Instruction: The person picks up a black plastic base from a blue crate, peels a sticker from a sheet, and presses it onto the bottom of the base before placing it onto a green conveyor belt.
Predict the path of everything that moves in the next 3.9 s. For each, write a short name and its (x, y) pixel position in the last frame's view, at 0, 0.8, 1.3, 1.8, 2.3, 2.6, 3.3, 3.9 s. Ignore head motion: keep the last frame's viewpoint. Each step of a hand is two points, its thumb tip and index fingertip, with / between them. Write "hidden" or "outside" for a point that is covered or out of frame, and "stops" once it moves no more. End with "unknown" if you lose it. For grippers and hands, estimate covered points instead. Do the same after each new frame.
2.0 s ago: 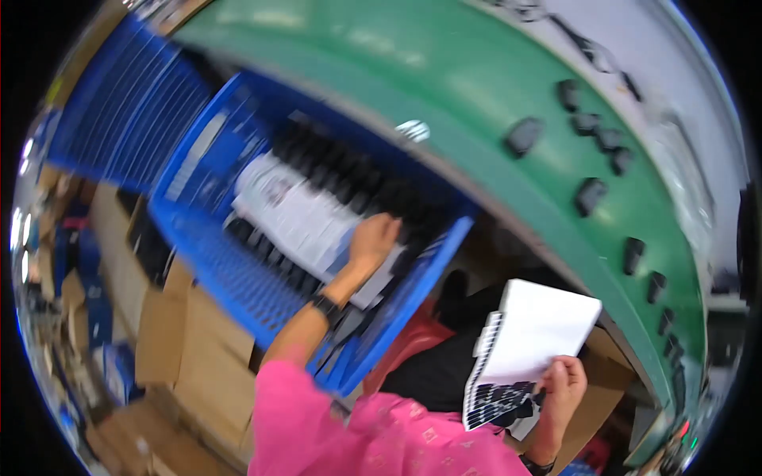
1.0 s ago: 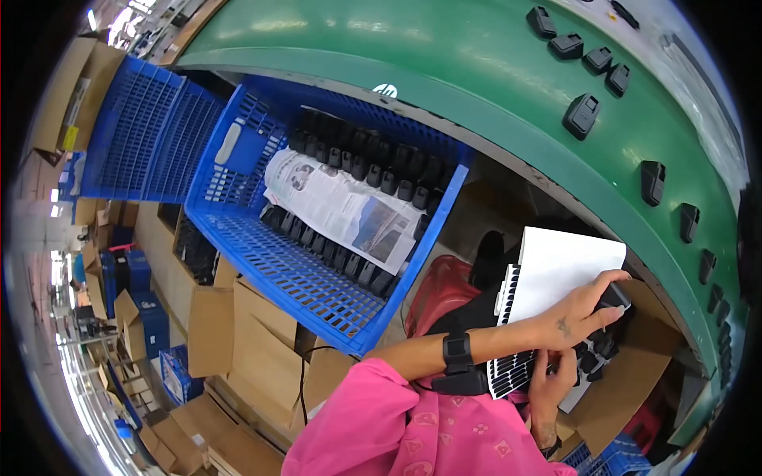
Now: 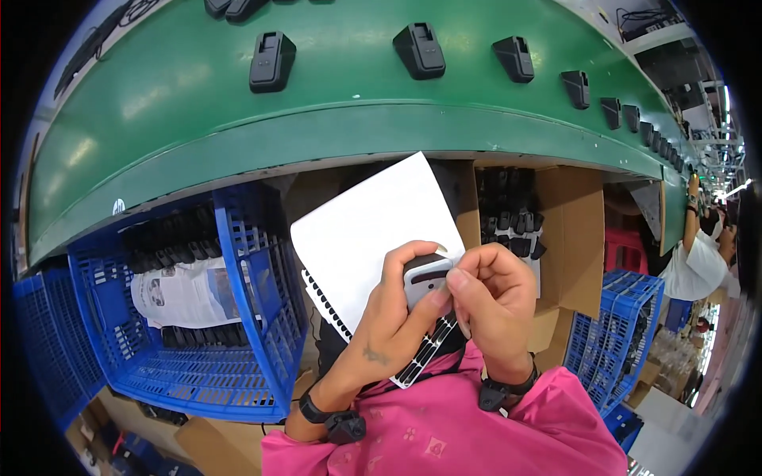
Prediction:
black plastic base with grey bottom: (426, 283) (421, 321) (429, 322) (422, 302) (435, 294) (436, 292) (435, 291) (446, 291)
black sticker strip: (430, 276) (494, 235) (502, 238) (487, 270) (443, 287) (440, 286) (438, 284) (432, 275)
left hand: (446, 291)/(433, 249) (446, 340)/(447, 298) (449, 332)/(454, 290) (448, 316)/(433, 263) (447, 304)/(442, 258) (452, 309)/(441, 262) (452, 307)/(444, 260) (439, 293)/(426, 244)
right hand: (459, 275)/(459, 274) (510, 232)/(510, 240) (522, 240)/(522, 243) (503, 278)/(511, 273) (475, 286)/(472, 282) (471, 284)/(471, 280) (462, 279)/(467, 276) (462, 298)/(461, 290)

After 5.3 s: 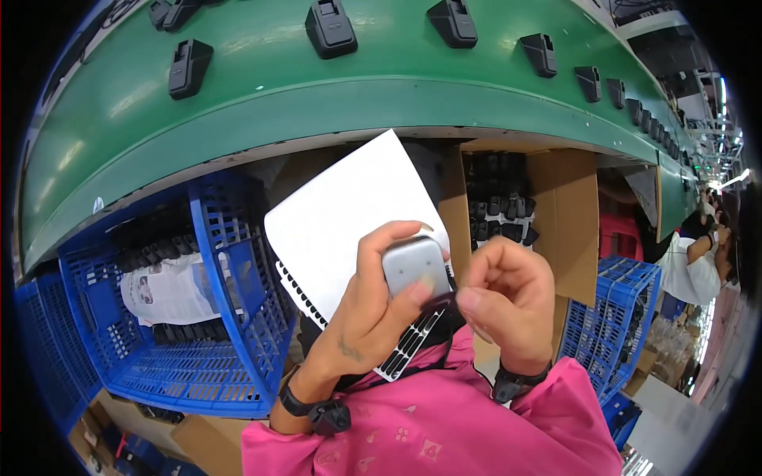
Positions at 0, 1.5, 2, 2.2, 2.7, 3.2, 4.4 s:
black plastic base with grey bottom: (417, 271) (422, 271) (419, 274) (446, 256) (185, 247) (243, 251) (238, 249)
white sheet of black stickers: (360, 244) (360, 244) (360, 244) (360, 244) (376, 256) (393, 253) (408, 240)
black sticker strip: (438, 301) (417, 261) (415, 260) hidden hidden hidden hidden
left hand: (424, 290)/(411, 218) (432, 287)/(420, 236) (441, 303)/(402, 219) (430, 350)/(420, 244) (204, 257)/(194, 254) (248, 261)/(241, 265) (244, 259)/(237, 265)
right hand: (463, 298)/(472, 291) (443, 255)/(449, 252) (449, 243)/(436, 238) (469, 218)/(449, 220) (454, 224)/(443, 234) (464, 225)/(455, 230) (482, 248)/(479, 248)

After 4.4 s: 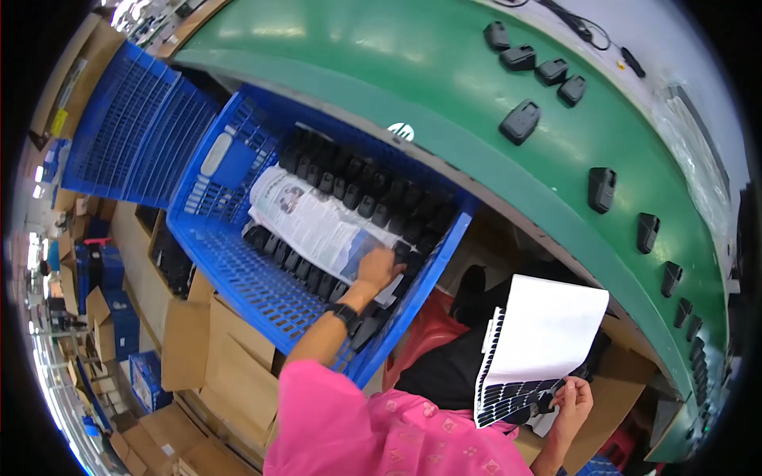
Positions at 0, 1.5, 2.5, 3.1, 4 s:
black plastic base with grey bottom: (520, 121) (555, 377) (552, 366) stops
white sheet of black stickers: (538, 349) (515, 334) stops
black sticker strip: hidden hidden (556, 395) (566, 370) (564, 365)
left hand: (400, 264)/(388, 261) (556, 376)/(563, 352) (552, 373)/(554, 345) (557, 382)/(564, 359) (555, 381)/(562, 358)
right hand: (573, 382)/(570, 381) (524, 394)/(545, 384) (563, 405)/(562, 404) (576, 379)/(575, 378) (572, 375)/(575, 375)

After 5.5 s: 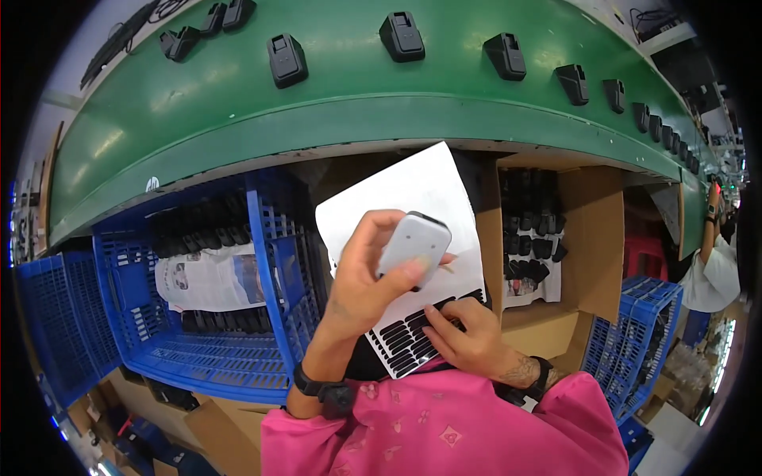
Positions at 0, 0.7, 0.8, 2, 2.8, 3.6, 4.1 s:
black plastic base with grey bottom: (413, 250) (430, 260) (434, 263) (449, 263) (447, 261) (290, 261) (268, 252)
white sheet of black stickers: (402, 262) (402, 262) (402, 262) (402, 262) (402, 262) (410, 262) (421, 261)
black sticker strip: hidden (457, 290) (457, 290) (450, 251) (447, 247) hidden hidden
left hand: (417, 257)/(417, 219) (431, 265)/(425, 225) (435, 271)/(429, 229) (456, 278)/(450, 234) (453, 278)/(445, 235) (318, 276)/(277, 237) (276, 258)/(266, 261)
right hand: (438, 325)/(435, 307) (477, 301)/(485, 294) (479, 292)/(486, 287) (473, 247)/(479, 248) (472, 242)/(480, 240) (419, 272)/(413, 272) (439, 259)/(439, 259)

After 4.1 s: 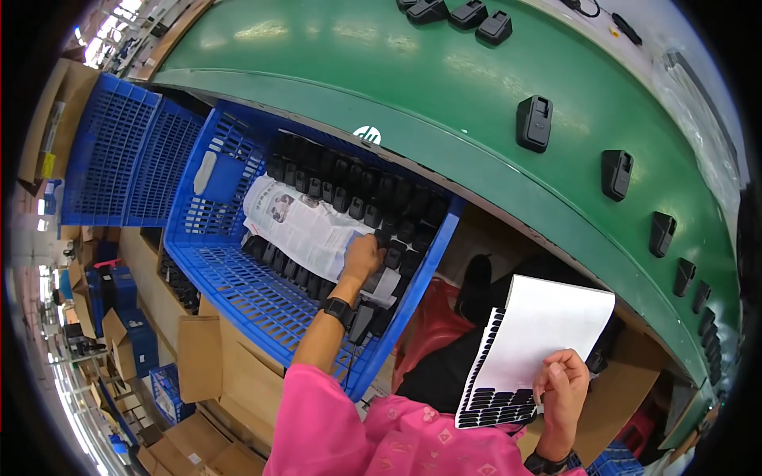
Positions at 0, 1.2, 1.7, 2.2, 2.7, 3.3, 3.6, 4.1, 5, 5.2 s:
black plastic base with grey bottom: (535, 123) (535, 123) (535, 123) (535, 123) (567, 258) (557, 350) (549, 348) (558, 357) (560, 365) (561, 365)
black plastic base: outside outside outside (570, 52) stops
black plastic base: (426, 11) (439, 2) (577, 48) stops
black plastic base: (467, 14) (488, 2) (626, 57) stops
black plastic base: (494, 27) (497, 24) (610, 83) stops
white sheet of black stickers: (532, 351) (523, 341) (521, 331) (517, 344) (528, 342) stops
black sticker strip: hidden hidden hidden hidden hidden hidden hidden (522, 435) (581, 361) (580, 360)
left hand: (385, 251)/(373, 247) (492, 24)/(459, 1) (405, 9)/outside (545, 81)/(517, 39) (598, 262)/(591, 216) (570, 372)/(584, 323) (566, 359)/(580, 319) (568, 377)/(589, 335) (570, 376)/(586, 343) (571, 377)/(587, 344)
right hand: (556, 363)/(551, 361) (536, 355)/(528, 357) (536, 348)/(530, 350) (530, 354)/(522, 355) (538, 401)/(552, 388) (527, 395)/(534, 393) (527, 403)/(537, 401) (532, 438)/(542, 440) (593, 368)/(596, 368) (593, 368)/(595, 368)

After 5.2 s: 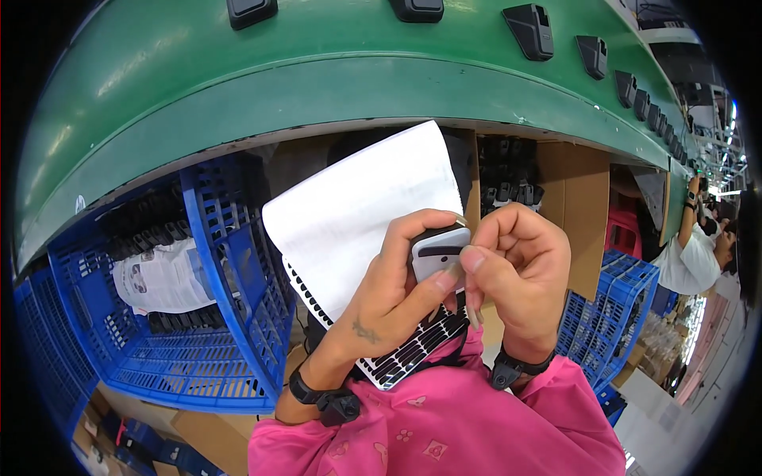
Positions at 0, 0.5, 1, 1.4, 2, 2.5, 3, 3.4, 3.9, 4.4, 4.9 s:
black plastic base with grey bottom: (439, 256) (440, 255) (435, 253) (432, 251) (445, 253) (446, 254) (453, 257) (457, 251) (443, 243) (436, 240) (439, 250)
black sticker strip: (439, 251) (438, 247) (437, 241) (429, 234) (442, 293) (452, 294) (454, 298) (455, 292) (438, 284) (429, 279) (444, 295)
left hand: (451, 275)/(447, 215) (450, 275)/(446, 218) (450, 273)/(444, 215) (449, 271)/(436, 209) (454, 260)/(457, 194) (433, 280)/(432, 181) (431, 300)/(424, 189) (430, 264)/(444, 192) (409, 255)/(445, 186) (390, 242)/(444, 178) (453, 269)/(450, 203)
right hand: (471, 251)/(477, 247) (469, 246)/(478, 245) (487, 227)/(492, 238) (447, 288)/(448, 279) (406, 354)/(399, 338) (391, 347)/(391, 333) (394, 345)/(396, 334) (410, 342)/(405, 332) (402, 344)/(408, 331) (405, 339)/(406, 327) (517, 270)/(525, 254)

